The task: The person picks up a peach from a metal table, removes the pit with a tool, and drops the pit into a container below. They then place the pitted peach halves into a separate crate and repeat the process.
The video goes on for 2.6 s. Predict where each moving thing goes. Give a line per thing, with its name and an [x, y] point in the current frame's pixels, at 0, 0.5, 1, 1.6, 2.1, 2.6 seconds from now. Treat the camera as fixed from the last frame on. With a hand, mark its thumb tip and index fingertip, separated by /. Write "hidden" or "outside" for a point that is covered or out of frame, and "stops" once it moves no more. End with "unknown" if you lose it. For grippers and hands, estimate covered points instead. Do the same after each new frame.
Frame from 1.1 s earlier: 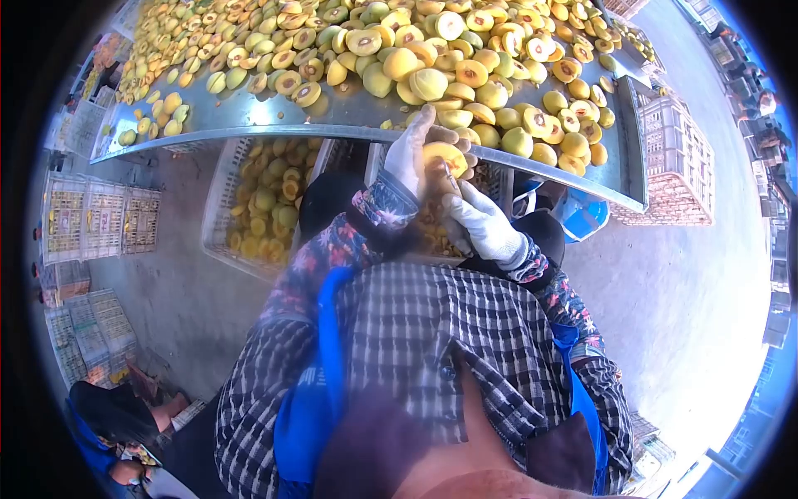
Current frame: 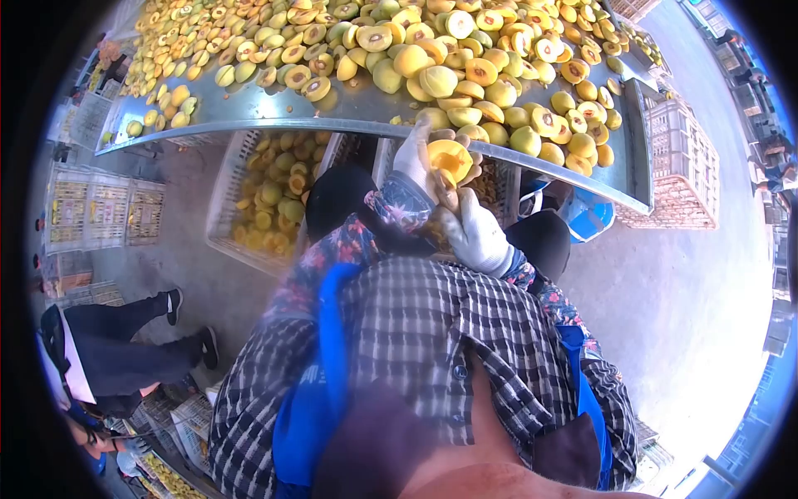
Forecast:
pitting tool: [446, 195] [478, 217] [479, 221] [498, 83] [524, 83] [464, 139]
pale yellow peach half: [438, 81] [438, 81] [454, 86] [478, 95] [427, 83] [437, 119]
left hand: [425, 112]/[447, 133] [333, 106]/[324, 93] [445, 84]/[446, 61] [461, 74]/[479, 82] [400, 55]/[444, 63] [415, 72]/[461, 101]
right hand: [443, 216]/[450, 197] [480, 235]/[479, 206] [478, 240]/[480, 210] [472, 121]/[488, 54] [509, 94]/[519, 79] [471, 157]/[472, 120]

